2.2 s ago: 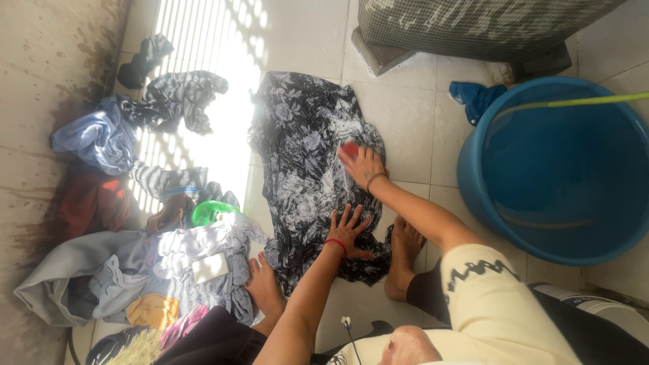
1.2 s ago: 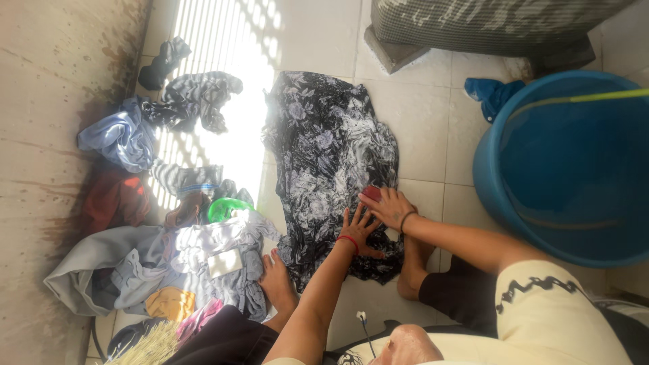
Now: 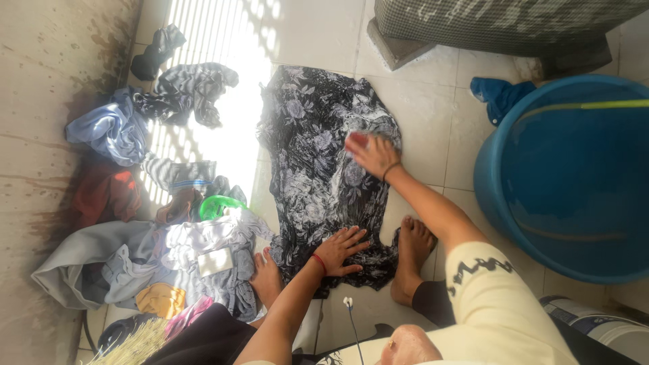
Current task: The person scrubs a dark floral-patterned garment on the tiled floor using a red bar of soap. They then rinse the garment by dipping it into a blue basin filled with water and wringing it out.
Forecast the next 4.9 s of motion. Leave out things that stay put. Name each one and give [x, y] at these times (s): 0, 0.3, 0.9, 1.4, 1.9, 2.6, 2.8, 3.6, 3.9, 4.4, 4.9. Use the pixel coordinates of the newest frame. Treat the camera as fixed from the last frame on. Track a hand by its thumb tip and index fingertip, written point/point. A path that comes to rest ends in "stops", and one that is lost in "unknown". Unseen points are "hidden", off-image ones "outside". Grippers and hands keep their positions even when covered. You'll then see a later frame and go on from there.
dark floral garment: [327, 174] [333, 171] [339, 166] [336, 175] [340, 179] [343, 175] [336, 181] [338, 194] [337, 189] [338, 185] [340, 195]
red scrub brush: [357, 142] [341, 200] [324, 229] [319, 160] [304, 215] [278, 161] [276, 137] [333, 200] [314, 207] [306, 224] [299, 153]
left hand: [360, 269]/[368, 242] [357, 278]/[368, 245] [360, 279]/[371, 244] [330, 236]/[316, 219] [345, 258]/[336, 256] [343, 253]/[335, 254] [329, 240]/[326, 237] [343, 254]/[344, 240] [342, 259]/[344, 247] [343, 255]/[345, 244] [312, 213]/[314, 196]
right hand: [357, 156]/[349, 141] [341, 201]/[346, 189] [316, 216]/[320, 204] [320, 167]/[314, 141] [307, 225]/[294, 210] [278, 174]/[273, 159] [276, 144]/[274, 126] [333, 216]/[328, 191] [316, 217]/[302, 200] [305, 231]/[291, 214] [299, 170]/[296, 148]

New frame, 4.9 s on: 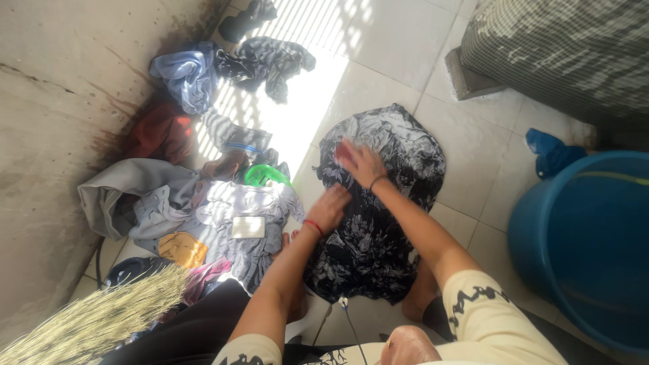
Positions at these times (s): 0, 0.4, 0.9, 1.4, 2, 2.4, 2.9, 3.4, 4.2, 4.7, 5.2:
dark floral garment: [373, 203] [378, 203] [374, 207] [380, 210] [378, 201] [362, 200] [367, 198] [361, 200] [370, 186] [369, 181] [368, 182]
red scrub brush: [345, 153] [331, 211] [358, 146] [374, 122] [450, 158] [454, 157] [456, 156] [457, 157] [465, 158] [386, 216] [387, 187]
left hand: [342, 212]/[348, 197] [351, 239]/[347, 228] [352, 247]/[351, 235] [360, 244]/[354, 236] [361, 144]/[347, 130] [339, 111]/[330, 102] [411, 89]/[415, 67] [429, 86]/[421, 88] [405, 137]/[398, 116] [386, 251]/[394, 243] [384, 255]/[400, 248]
right hand: [341, 169]/[343, 148] [332, 218]/[331, 199] [352, 152]/[363, 158] [369, 126]/[374, 111] [436, 162]/[464, 145] [440, 160]/[469, 145] [441, 159]/[473, 144] [443, 160]/[475, 146] [449, 159]/[484, 150] [381, 229]/[379, 203] [388, 196]/[393, 180]

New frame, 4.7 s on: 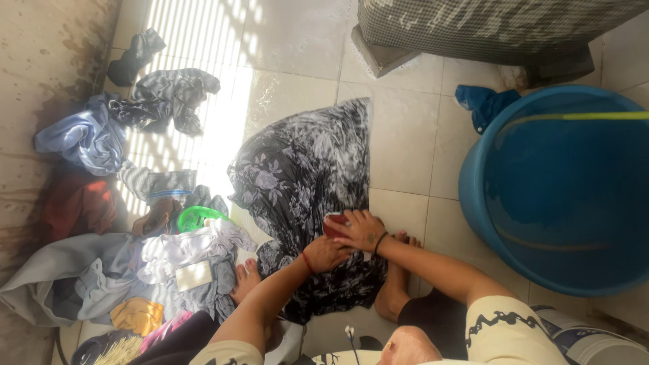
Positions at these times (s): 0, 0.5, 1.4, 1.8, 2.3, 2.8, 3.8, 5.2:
dark floral garment: [312, 195] [311, 195] [309, 214] [311, 210] [319, 218] [327, 241] [327, 231] [318, 284]
red scrub brush: [337, 225] [330, 196] [336, 186] [327, 224] [380, 130] [326, 170] [286, 215] [232, 213]
left hand: [349, 257]/[356, 247] [349, 262]/[362, 250] [350, 262]/[339, 263] [352, 263]/[340, 265] [311, 222]/[297, 211] [333, 280]/[323, 282] [330, 272]/[318, 276] [322, 279]/[316, 264]
right hand: [335, 239]/[326, 214] [332, 204]/[333, 187] [337, 192]/[346, 176] [326, 211]/[328, 204] [366, 136]/[383, 115] [321, 181]/[326, 174] [290, 204]/[300, 210] [320, 271]/[322, 263]

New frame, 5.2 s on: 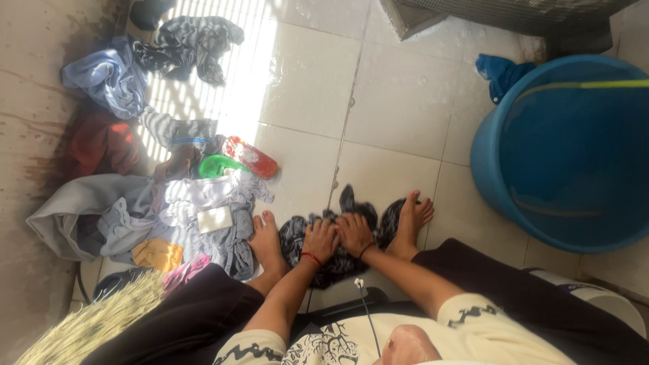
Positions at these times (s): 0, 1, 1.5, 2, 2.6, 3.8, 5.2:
dark floral garment: [333, 237] [344, 222] [346, 191] [340, 196] [337, 214] [354, 195] [356, 200]
left hand: [337, 233]/[332, 219] [320, 200]/[299, 197] [341, 172]/[340, 179] [340, 180]/[331, 164] [340, 215]/[336, 206] [321, 185]/[316, 192] [355, 209]/[351, 196]
right hand: [336, 224]/[338, 218] [390, 195]/[410, 196] [355, 176]/[354, 175] [343, 184]/[346, 172] [340, 215]/[343, 205] [387, 183]/[390, 185] [355, 209]/[361, 197]

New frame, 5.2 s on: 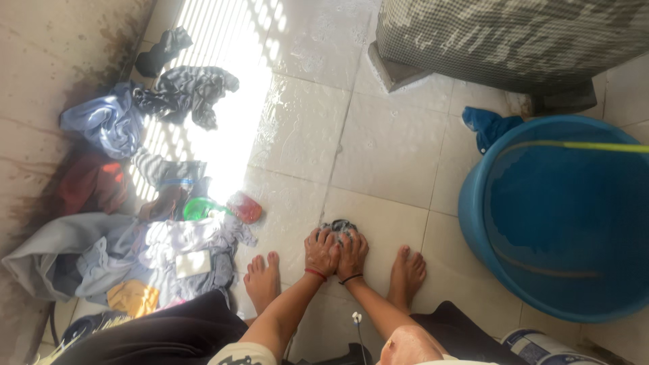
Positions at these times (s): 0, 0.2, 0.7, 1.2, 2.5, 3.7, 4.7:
dark floral garment: [339, 237] [338, 241] [341, 245] [343, 238] [344, 217] [344, 184] [342, 164]
left hand: [337, 246]/[334, 233] [337, 234]/[335, 228] [336, 219]/[333, 213] [323, 235]/[314, 224] [318, 214]/[312, 184] [351, 278]/[351, 251] [345, 198]/[341, 198]
right hand: [337, 246]/[343, 235] [340, 236]/[343, 229] [348, 222]/[348, 218] [384, 223]/[381, 220] [388, 216]/[401, 198] [431, 214]/[433, 208] [485, 176]/[484, 174]

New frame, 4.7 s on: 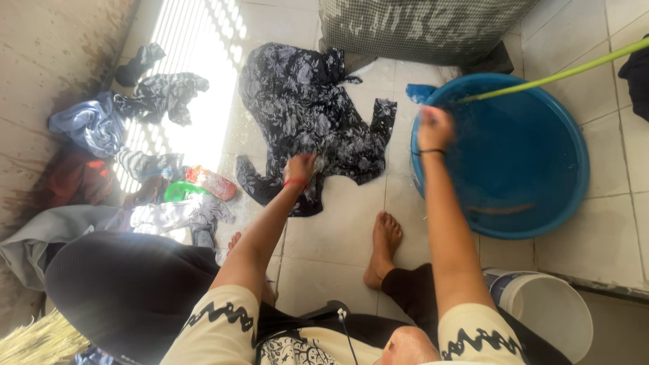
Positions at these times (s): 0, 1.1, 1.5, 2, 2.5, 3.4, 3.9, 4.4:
dark floral garment: [309, 127] [319, 119] [329, 112] [332, 105] [339, 119] [333, 122] [335, 126] [318, 136]
left hand: [315, 156]/[313, 159] [345, 193]/[354, 177] [345, 194]/[354, 183] [374, 180]/[376, 163] [348, 212]/[358, 197] [360, 203]/[354, 196] [366, 191]/[362, 181] [369, 177]/[363, 164]
right hand: [423, 110]/[424, 111] [456, 134]/[445, 129] [452, 121]/[452, 120] [429, 120]/[420, 115] [468, 149]/[463, 146] [444, 128]/[432, 123] [472, 148]/[479, 149] [372, 137]/[370, 139]

